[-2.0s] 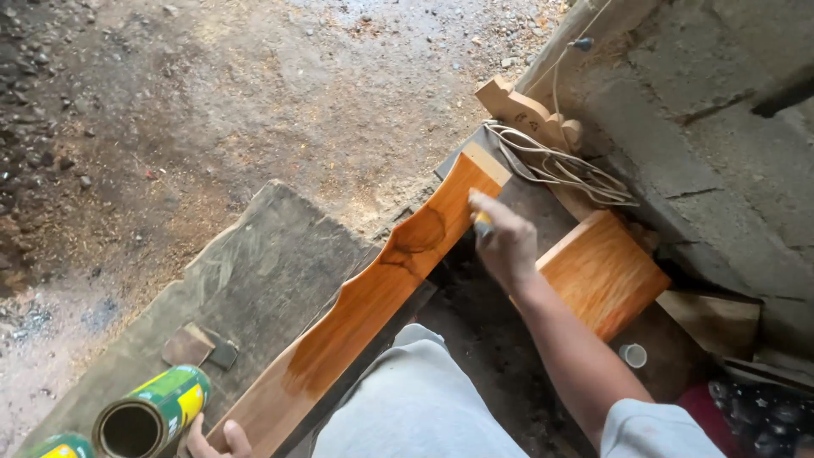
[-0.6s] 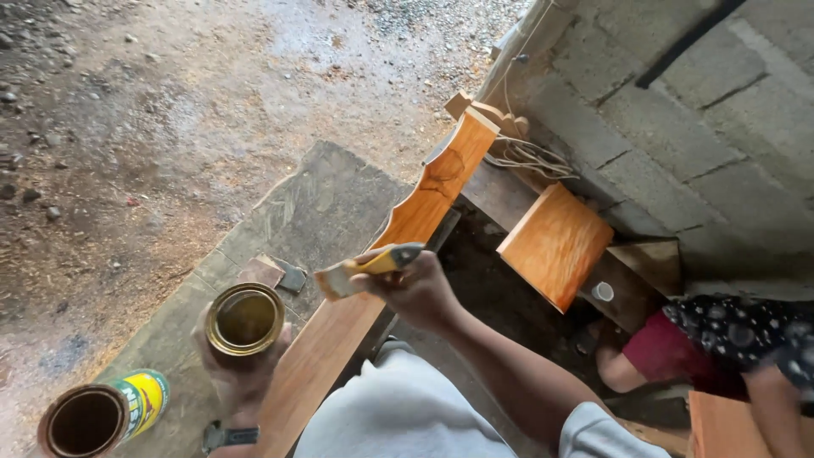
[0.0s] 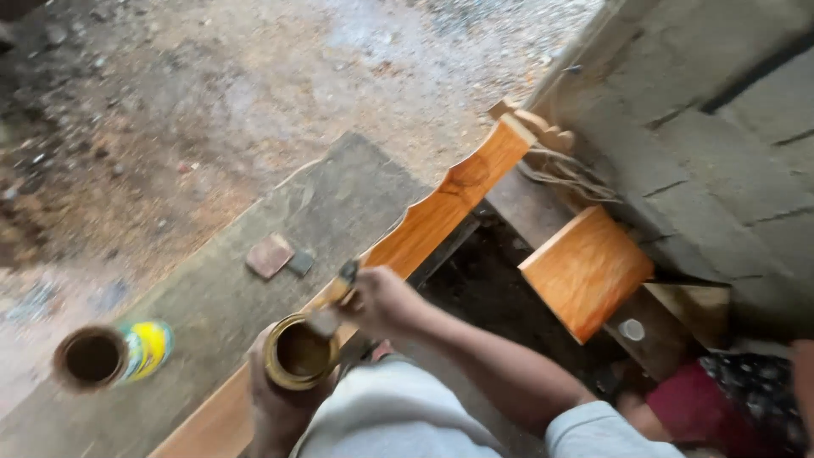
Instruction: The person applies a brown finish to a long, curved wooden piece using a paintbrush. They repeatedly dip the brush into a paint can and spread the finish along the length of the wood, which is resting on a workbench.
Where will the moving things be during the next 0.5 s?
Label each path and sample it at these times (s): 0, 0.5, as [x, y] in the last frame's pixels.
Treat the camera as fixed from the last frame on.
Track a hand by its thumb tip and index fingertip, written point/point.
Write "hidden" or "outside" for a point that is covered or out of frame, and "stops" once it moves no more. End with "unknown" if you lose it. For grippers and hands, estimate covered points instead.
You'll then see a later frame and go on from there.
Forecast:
yellow-handled paintbrush: [333, 299] [391, 272]
green and yellow can with gold rim: [301, 354] [294, 375]
left hand: [340, 352]/[281, 330] [328, 391]/[261, 354]
right hand: [332, 309]/[337, 306] [384, 267]/[378, 271]

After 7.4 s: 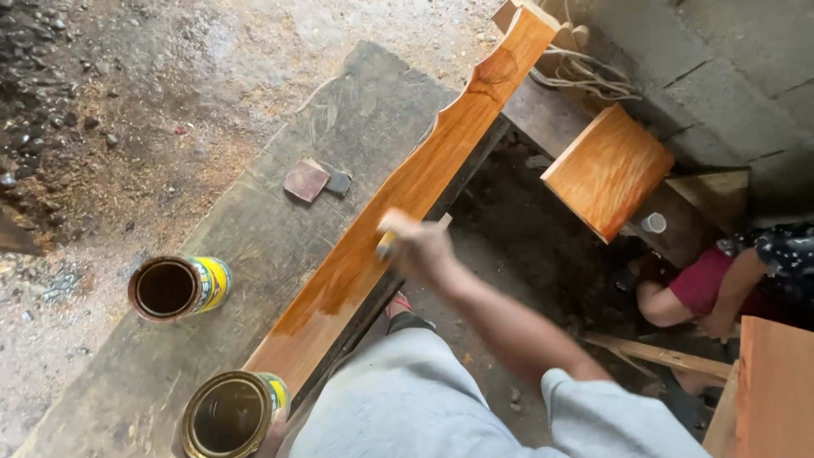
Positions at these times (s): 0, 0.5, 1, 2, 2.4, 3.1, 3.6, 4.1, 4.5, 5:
yellow-handled paintbrush: [387, 239] [483, 124] [422, 203] [364, 286] [395, 261] [364, 245] [256, 340] [223, 374] [359, 259] [336, 294]
green and yellow can with gold rim: hidden hidden [221, 423] outside outside outside outside outside outside outside
right hand: [384, 234]/[385, 236] [475, 132]/[470, 121] [423, 202]/[414, 189] [372, 288]/[352, 278] [396, 269]/[383, 263] [357, 251]/[352, 250] [267, 347]/[258, 350] [232, 372]/[213, 378] [345, 266]/[345, 264] [331, 301]/[326, 297]

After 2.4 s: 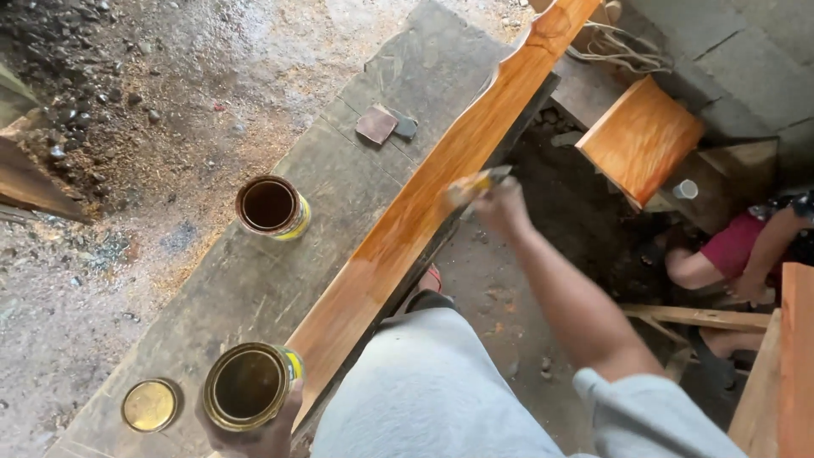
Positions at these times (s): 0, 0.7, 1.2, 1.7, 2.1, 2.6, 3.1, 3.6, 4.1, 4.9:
yellow-handled paintbrush: [473, 186] [446, 170] [348, 257] [321, 286] [445, 179] [420, 216] [385, 293] [434, 241] [377, 342] [432, 222]
green and yellow can with gold rim: [252, 387] [243, 398] [248, 393] [241, 410] [236, 414] [252, 406] [281, 416] [339, 399] [364, 382] outside
left hand: [297, 381]/[213, 375] [289, 395]/[203, 389] [293, 395]/[208, 383] [285, 406]/[201, 403] [283, 411]/[197, 405] [300, 407]/[218, 398] [327, 413]/[242, 411] [376, 400]/[302, 385] [395, 394]/[329, 376] outside/[230, 442]
right hand: [474, 194]/[463, 188] [438, 176]/[433, 175] [358, 264]/[350, 266] [329, 285]/[312, 289] [431, 186]/[430, 185] [415, 222]/[410, 219] [381, 296]/[370, 294] [418, 258]/[422, 244] [366, 369]/[363, 353] [417, 229]/[422, 219]

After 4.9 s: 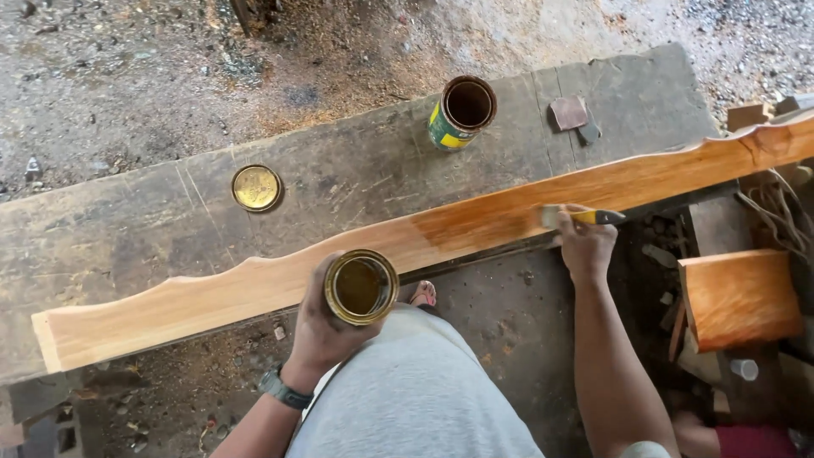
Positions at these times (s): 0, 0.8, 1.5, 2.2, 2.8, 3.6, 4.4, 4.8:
yellow-handled paintbrush: [575, 218] [522, 242] [496, 255] [426, 247] [507, 227] [363, 268] [310, 235] [426, 208]
green and yellow can with gold rim: [361, 288] [308, 300] [323, 298] [318, 294] [291, 300] [252, 306] [212, 320] [180, 327]
left hand: [382, 318]/[345, 251] [334, 332]/[290, 269] [350, 328]/[300, 272] [349, 325]/[296, 267] [325, 326]/[266, 274] [290, 333]/[230, 273] [247, 349]/[188, 287] [218, 354]/[153, 301]
right hand: [558, 214]/[566, 210] [512, 229]/[504, 228] [495, 250]/[495, 247] [436, 244]/[428, 239] [511, 222]/[506, 222] [373, 270]/[361, 249] [308, 241]/[319, 247] [423, 204]/[420, 198]

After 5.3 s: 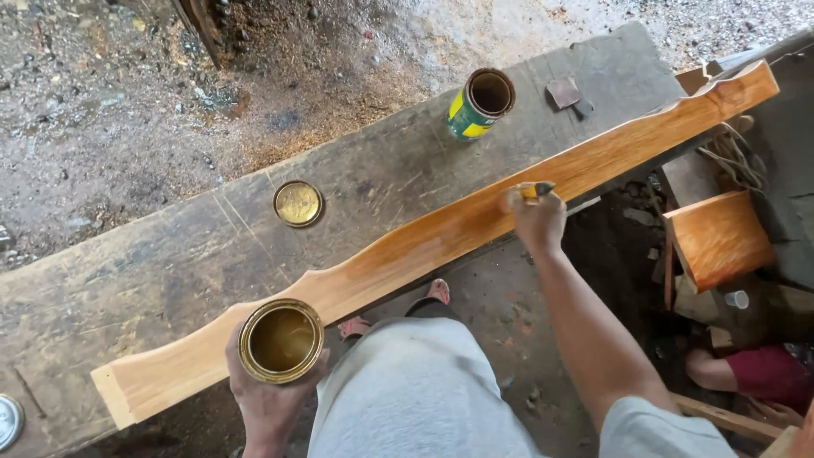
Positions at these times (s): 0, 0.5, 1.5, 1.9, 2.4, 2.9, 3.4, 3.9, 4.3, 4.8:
yellow-handled paintbrush: [527, 193] [423, 247] [425, 282] [535, 224] [430, 256] [367, 273] [448, 256] [549, 231] [406, 304] [615, 186]
green and yellow can with gold rim: [281, 341] [281, 344] [284, 337] [283, 335] [292, 336] [286, 333] [274, 347] [285, 348] [314, 322] [328, 301]
left hand: [324, 357]/[250, 320] [326, 359]/[250, 322] [334, 351]/[262, 305] [329, 352]/[256, 308] [341, 351]/[265, 307] [331, 352]/[256, 312] [318, 364]/[236, 332] [326, 362]/[250, 329] [363, 343]/[291, 299] [384, 307]/[311, 275]
right hand: [509, 195]/[514, 195] [417, 253]/[423, 254] [432, 282]/[423, 277] [516, 222]/[518, 226] [428, 259]/[432, 256] [367, 274]/[365, 273] [443, 260]/[438, 253] [535, 237]/[536, 230] [408, 300]/[400, 291] [596, 187]/[598, 182]

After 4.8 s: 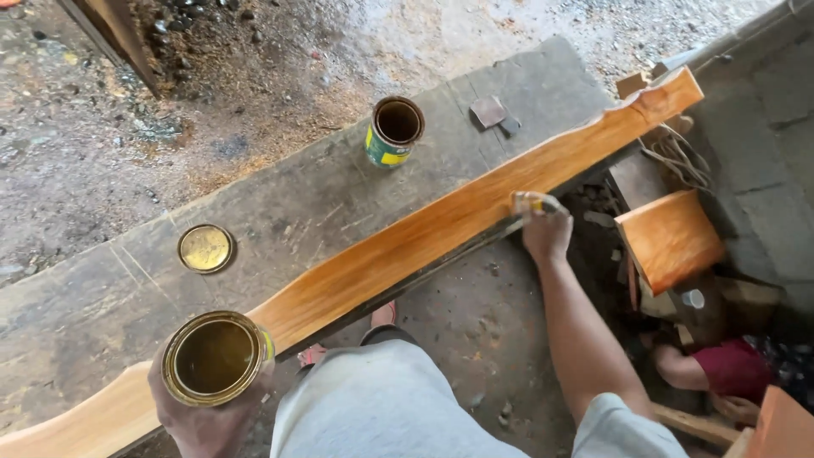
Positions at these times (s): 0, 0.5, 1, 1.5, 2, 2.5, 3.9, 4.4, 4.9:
yellow-handled paintbrush: [534, 204] [343, 284] [604, 163] [520, 162] [388, 163] [417, 133] [427, 244] [468, 301] [484, 260]
green and yellow can with gold rim: [216, 359] [238, 337] [278, 286] [337, 197] [365, 198] [346, 195] [316, 197] stops
left hand: [266, 365]/[171, 341] [286, 340]/[199, 320] [323, 281]/[253, 262] [372, 207]/[317, 172] [388, 219]/[337, 173] [373, 208]/[315, 175] outside unknown
right hand: [516, 205]/[518, 200] [334, 293]/[338, 284] [588, 156]/[589, 161] [504, 167]/[508, 160] [376, 179]/[378, 167] [404, 141]/[414, 142] [422, 241]/[415, 240] [456, 297]/[456, 288] [468, 258]/[474, 249]

